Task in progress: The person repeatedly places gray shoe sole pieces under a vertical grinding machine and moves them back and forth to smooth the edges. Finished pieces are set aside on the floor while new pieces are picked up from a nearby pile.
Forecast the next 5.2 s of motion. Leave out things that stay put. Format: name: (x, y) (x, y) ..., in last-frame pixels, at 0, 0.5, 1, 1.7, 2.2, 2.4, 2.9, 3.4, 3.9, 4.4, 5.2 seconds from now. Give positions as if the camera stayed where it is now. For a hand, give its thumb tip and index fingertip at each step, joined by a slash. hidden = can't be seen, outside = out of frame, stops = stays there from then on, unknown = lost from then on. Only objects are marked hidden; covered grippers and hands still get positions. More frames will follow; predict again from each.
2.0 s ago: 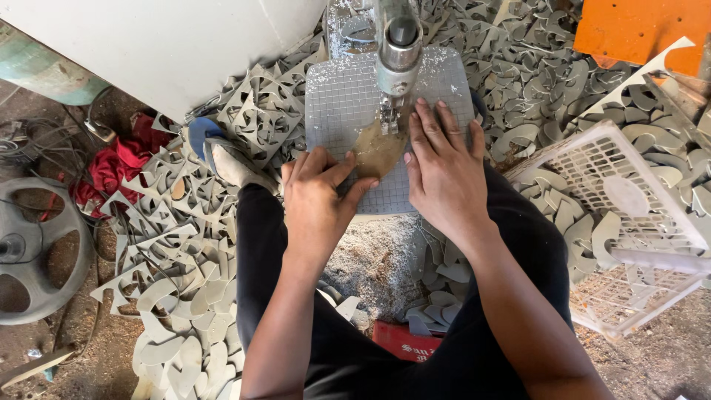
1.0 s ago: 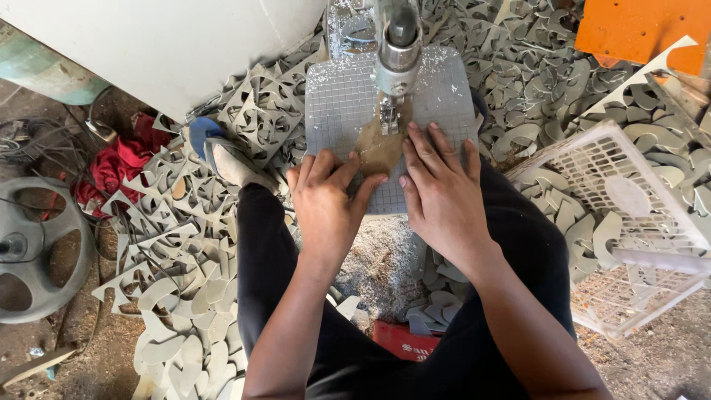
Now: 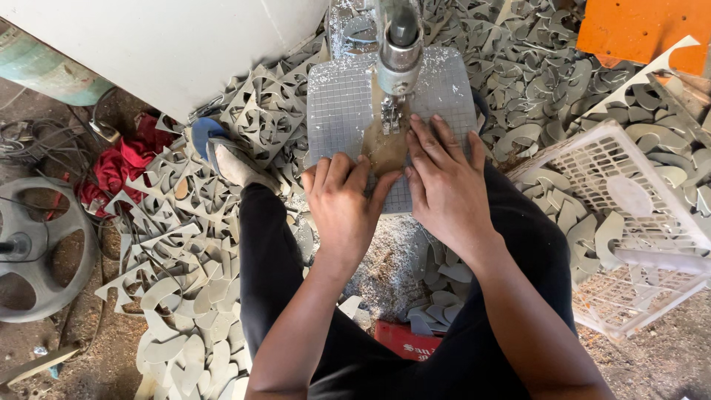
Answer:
brown curved sole piece: (386, 144) (443, 117) (496, 97) (644, 14) (542, 83) (557, 68) (629, 52) (596, 51) (703, 192) (691, 228) (691, 228)
small brown offcut: hidden hidden hidden hidden hidden hidden (554, 97) (522, 115) (491, 158) hidden hidden
left hand: (396, 175)/(367, 162) (450, 150)/(420, 140) (500, 137)/(476, 123) (620, 97)/(588, 61) (530, 138)/(519, 110) (553, 136)/(541, 102) (564, 130)/(551, 117) (531, 131)/(523, 134) (488, 172)/(497, 155) (476, 242)/(473, 233) (487, 242)/(484, 233)
right hand: (414, 171)/(414, 140) (468, 144)/(461, 109) (518, 125)/(512, 85) (630, 101)/(634, 36) (545, 121)/(554, 87) (561, 118)/(565, 84) (593, 105)/(612, 93) (587, 92)/(611, 67) outside (554, 118)/(577, 82) (551, 120)/(570, 81)

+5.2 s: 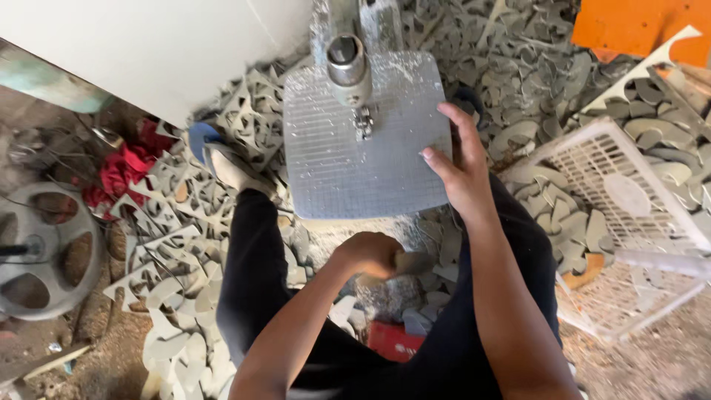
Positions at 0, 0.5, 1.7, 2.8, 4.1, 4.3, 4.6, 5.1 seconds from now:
gray curved sole piece: (411, 263) (385, 185) (365, 163) (363, 152) (360, 149) (359, 149) (357, 148) (363, 148)
left hand: (391, 272)/(392, 262) (368, 213)/(363, 201) (342, 186)/(330, 172) (341, 176)/(327, 164) (331, 165)/(321, 147) (331, 164)/(321, 144) (329, 163)/(318, 135) (378, 170)/(316, 126)
right hand: (424, 150)/(440, 107) (416, 186)/(421, 150) (404, 173)/(398, 150) (404, 151)/(389, 129) (392, 162)/(388, 141) (392, 163)/(392, 148) (389, 167)/(395, 160) (387, 167)/(395, 130)

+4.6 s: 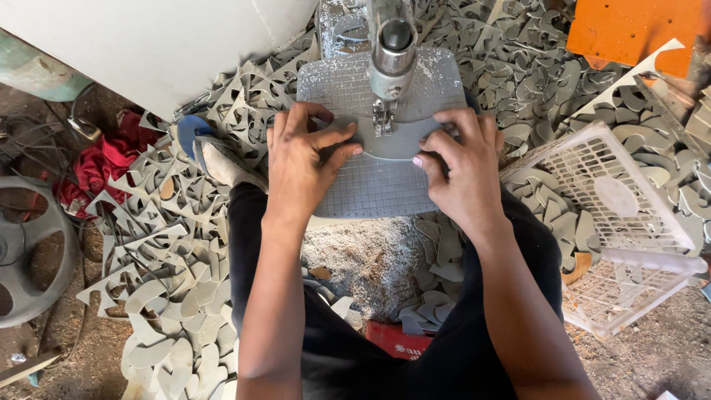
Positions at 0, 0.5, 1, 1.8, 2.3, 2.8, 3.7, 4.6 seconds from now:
left hand: (362, 155)/(351, 125) (410, 164)/(347, 116) (412, 163)/(348, 106) (399, 163)/(348, 94) (397, 165)/(347, 113) (395, 165)/(351, 109) (380, 156)/(361, 97) (376, 147)/(370, 99)
right hand: (420, 161)/(428, 154) (418, 161)/(431, 122) (428, 166)/(435, 127) (412, 172)/(431, 138) (400, 179)/(429, 146) (409, 181)/(430, 150) (389, 182)/(420, 161) (379, 175)/(421, 111)

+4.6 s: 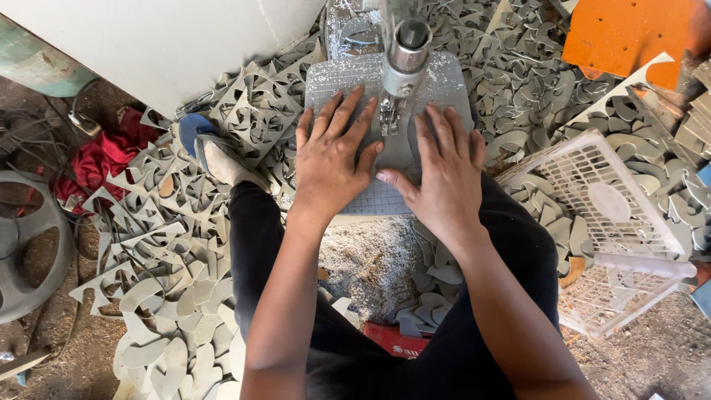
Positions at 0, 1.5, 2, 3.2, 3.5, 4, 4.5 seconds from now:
gray curved sole piece: (398, 142) (404, 133) (405, 126) (407, 108) stops
left hand: (378, 148)/(374, 101) (382, 164)/(371, 124) (377, 157)/(370, 126) (376, 143)/(374, 112) (376, 140)/(374, 110) (374, 135)/(371, 106) (376, 132)/(373, 103)
right hand: (380, 175)/(423, 115) (397, 170)/(420, 106) stops

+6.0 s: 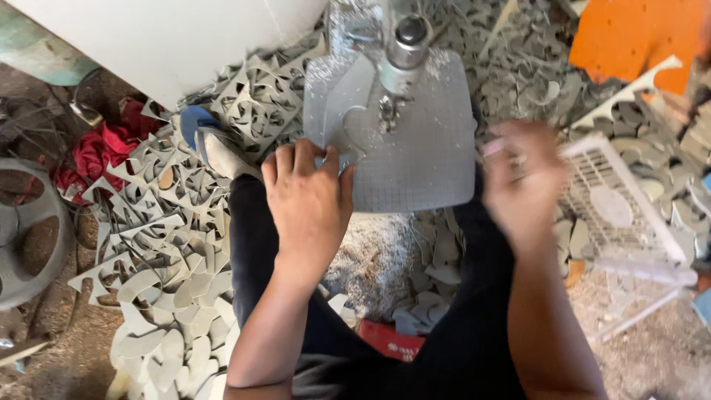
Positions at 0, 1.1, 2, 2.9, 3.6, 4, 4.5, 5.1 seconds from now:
gray curved sole piece: hidden hidden hidden (416, 170) (398, 171) (399, 151) (400, 145) (399, 144)
left hand: (348, 169)/(334, 150) (413, 273)/(412, 261) (423, 267)/(406, 255) (377, 177)/(375, 189) (367, 198)/(362, 157) (375, 178)/(367, 154) (377, 171)/(369, 147) (375, 166)/(367, 142)
right hand: (497, 132)/(500, 118) (483, 171)/(511, 126) (451, 145)/(457, 116) (461, 175)/(470, 154) (425, 188)/(432, 163) (431, 162)/(432, 140) (427, 155)/(431, 134) (427, 153)/(431, 132)

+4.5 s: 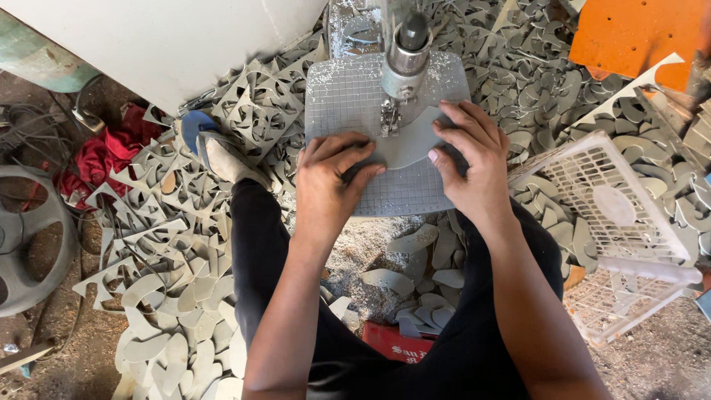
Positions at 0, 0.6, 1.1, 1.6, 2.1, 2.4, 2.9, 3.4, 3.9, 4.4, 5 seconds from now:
left hand: (382, 171)/(373, 147) (380, 166)/(371, 143) (376, 161)/(369, 134) (369, 151)/(362, 122) (398, 153)/(354, 120) (406, 154)/(354, 112) (405, 156)/(361, 101) (397, 152)/(368, 98) (395, 158)/(371, 109) (391, 149)/(377, 102) (402, 163)/(376, 105)
right hand: (432, 155)/(436, 134) (432, 153)/(435, 131) (431, 153)/(438, 136) (423, 160)/(440, 145) (419, 160)/(440, 150) (417, 165)/(439, 151) (416, 171)/(440, 139) (406, 176)/(437, 151) (418, 186)/(432, 154) (409, 184)/(433, 159) (395, 183)/(429, 156)

